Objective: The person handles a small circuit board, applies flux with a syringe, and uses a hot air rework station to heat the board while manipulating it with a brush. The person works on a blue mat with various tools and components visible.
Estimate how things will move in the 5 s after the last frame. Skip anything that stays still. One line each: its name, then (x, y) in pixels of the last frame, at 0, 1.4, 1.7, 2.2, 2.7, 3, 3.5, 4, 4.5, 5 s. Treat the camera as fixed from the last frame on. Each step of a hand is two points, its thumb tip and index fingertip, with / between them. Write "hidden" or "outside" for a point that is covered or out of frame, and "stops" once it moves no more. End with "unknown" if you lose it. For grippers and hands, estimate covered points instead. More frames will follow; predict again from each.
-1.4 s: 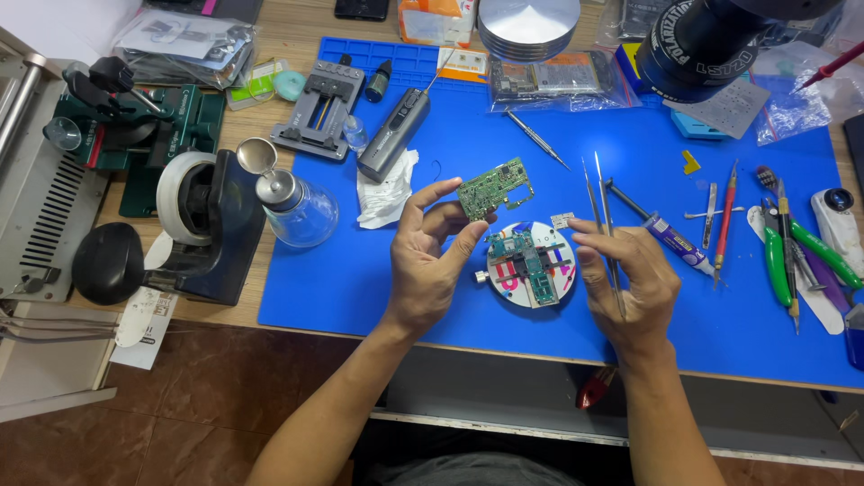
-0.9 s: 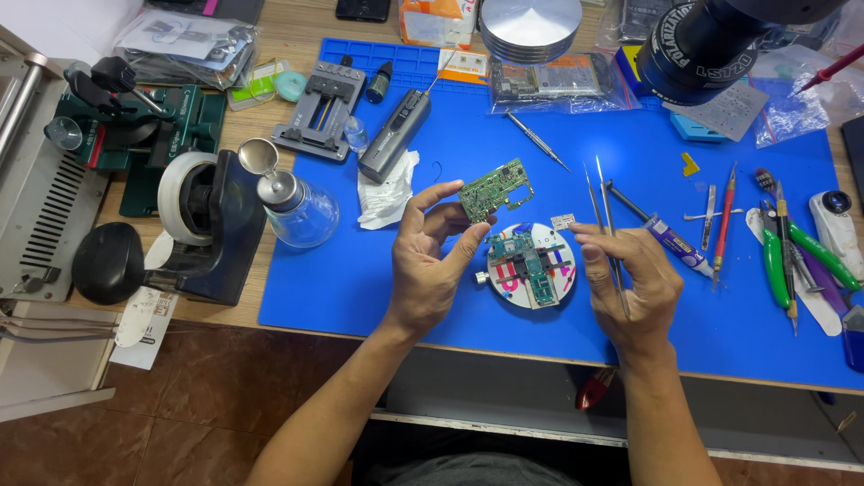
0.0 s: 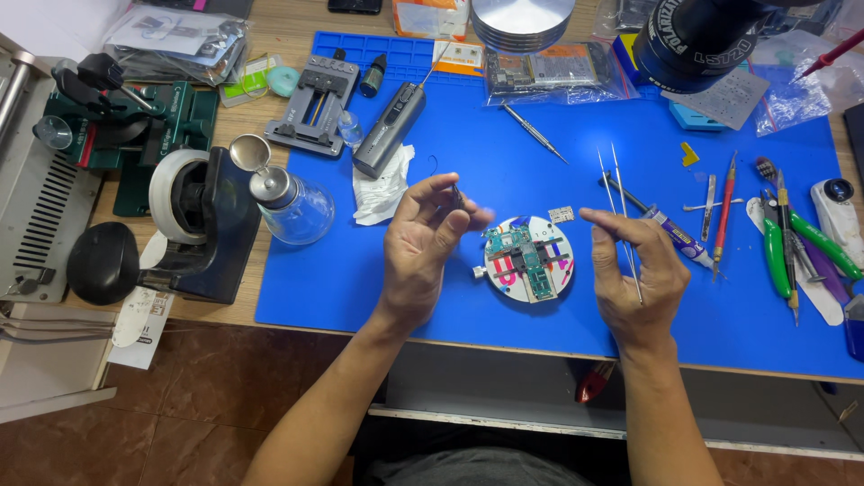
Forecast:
green circuit board: (460, 200) (473, 209) (472, 209) (472, 207) (472, 208) (472, 208) (469, 206) (464, 202) (479, 204) (532, 255)
metal tweezers: (618, 219) (616, 224) (615, 225) (615, 225) (615, 224) (615, 225) (613, 225) (614, 225) (672, 242) (683, 262)
left hand: (463, 213)/(456, 178) (461, 211)/(461, 170) (461, 211)/(463, 170) (459, 209)/(463, 171) (458, 209)/(464, 171) (458, 209)/(465, 170) (455, 209)/(460, 168) (454, 214)/(453, 164) (469, 212)/(461, 173) (505, 248)/(508, 214)
right hand: (598, 220)/(591, 216) (602, 221)/(593, 218) (604, 220)/(594, 216) (601, 220)/(593, 217) (603, 221)/(592, 215) (602, 220)/(591, 215) (600, 220)/(592, 215) (602, 219)/(595, 213) (664, 236)/(656, 226) (561, 294)/(585, 236)

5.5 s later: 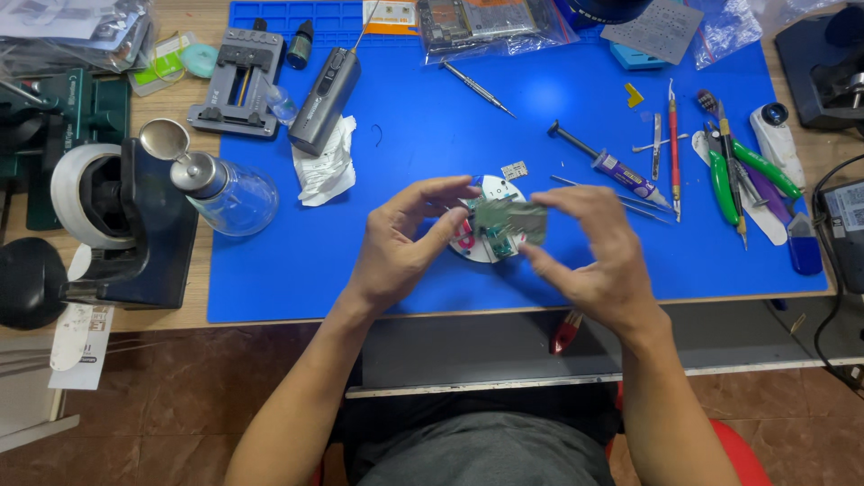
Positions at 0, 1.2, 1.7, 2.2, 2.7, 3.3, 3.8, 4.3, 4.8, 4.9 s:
green circuit board: (510, 221) (577, 213) stops
narrow teal circuit board: (498, 243) (498, 243) (498, 243) (498, 243) (498, 243) (497, 212) (498, 209) (499, 196) (485, 156) (439, 123)
left hand: (464, 213)/(470, 179) (443, 248)/(431, 240) (441, 246)/(433, 245) (440, 244)/(429, 244) (438, 253)/(427, 241) (451, 217)/(455, 189) (450, 215)/(457, 186) (454, 214)/(453, 186) (435, 185)/(436, 167) (412, 164)/(417, 159)
right hand: (522, 250)/(536, 200) (542, 230)/(562, 185) (544, 230)/(563, 184) (544, 228)/(563, 184) (545, 229)/(564, 184) (545, 228)/(564, 184) (545, 222)/(562, 182) (635, 187)/(630, 185) (630, 181)/(625, 181) (629, 182)/(623, 180)

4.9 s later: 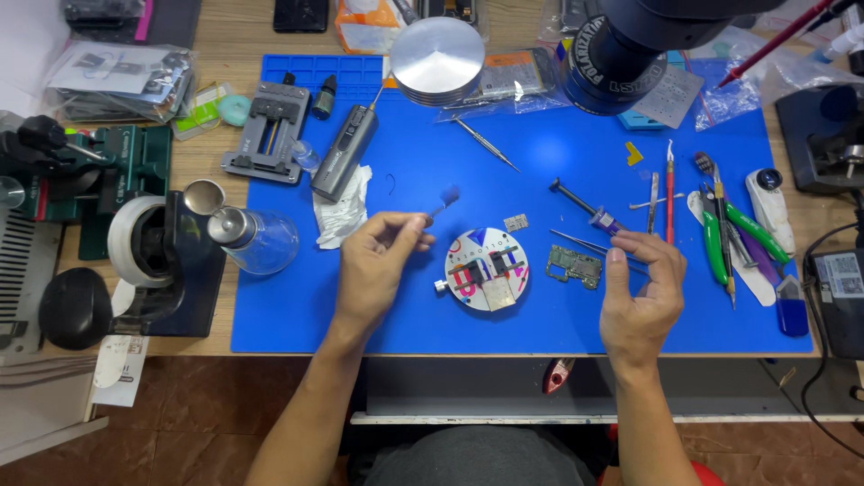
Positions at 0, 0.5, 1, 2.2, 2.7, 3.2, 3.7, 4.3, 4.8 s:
green circuit board: (575, 266) (575, 266) (575, 266) (575, 266) (570, 274) (521, 264) (536, 249) (498, 266) (494, 271)
narrow teal circuit board: (443, 205) (430, 180) (453, 187) (447, 179) stops
left hand: (420, 220)/(425, 215) (411, 214)/(417, 216) (420, 198)/(413, 203) (439, 293)/(430, 275) (441, 289)/(439, 272) (445, 292)/(443, 282) (500, 308)/(486, 265) (503, 313)/(481, 241) (492, 303)/(471, 235)
right hand: (618, 248)/(614, 244) (616, 250)/(612, 248) (615, 249)/(612, 247) (576, 295)/(595, 254) (572, 299)/(592, 267) (544, 276)/(548, 266) (557, 266)/(561, 255) (522, 285)/(524, 269) (502, 301)/(492, 239)

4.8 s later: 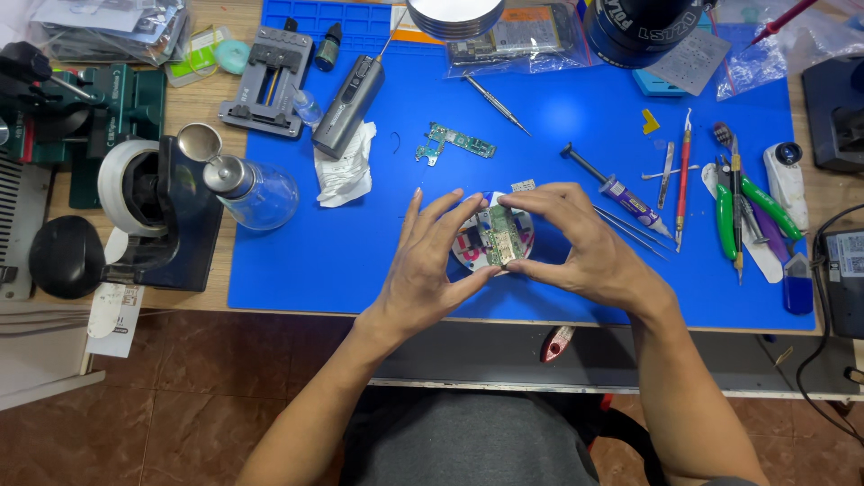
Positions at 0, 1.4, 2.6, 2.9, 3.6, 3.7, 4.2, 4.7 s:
green circuit board: (502, 235) (494, 233) (493, 234) (493, 237) (499, 247) (498, 255) stops
round white circuit board holder: (491, 234) (492, 234) (491, 236) (491, 239) (495, 250) (493, 259) stops
left hand: (498, 268)/(481, 196) (450, 257)/(441, 241) (453, 260)/(445, 230) (498, 285)/(462, 188) (498, 294)/(480, 195) (491, 307)/(483, 198) (463, 278)/(445, 245) (449, 262)/(446, 246)
right hand: (509, 266)/(502, 200) (496, 256)/(489, 197) (497, 256)/(494, 199) (496, 259)/(497, 199) (503, 270)/(504, 209) (500, 278)/(503, 218) stops

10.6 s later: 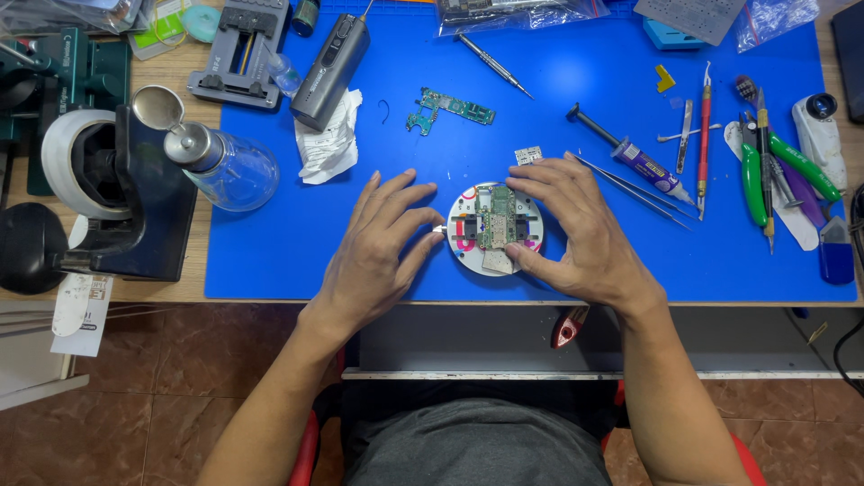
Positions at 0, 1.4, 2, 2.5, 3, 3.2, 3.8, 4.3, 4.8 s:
square silver metal plate: (498, 261) (498, 261) (498, 261) (494, 264) (493, 262) (492, 267) (595, 201) stops
purple flux syringe with black plunger: (629, 153) (629, 153) (629, 153) (629, 153) (629, 153) (629, 153) (629, 153) (629, 153) (649, 136)
right hand: (504, 247)/(505, 181) (504, 244)/(507, 177) (515, 279)/(515, 264) (509, 282)/(506, 277) (506, 273)/(509, 266) (502, 281)/(499, 277) (616, 205)/(622, 193) (639, 197)/(637, 186) (621, 146)/(634, 116)

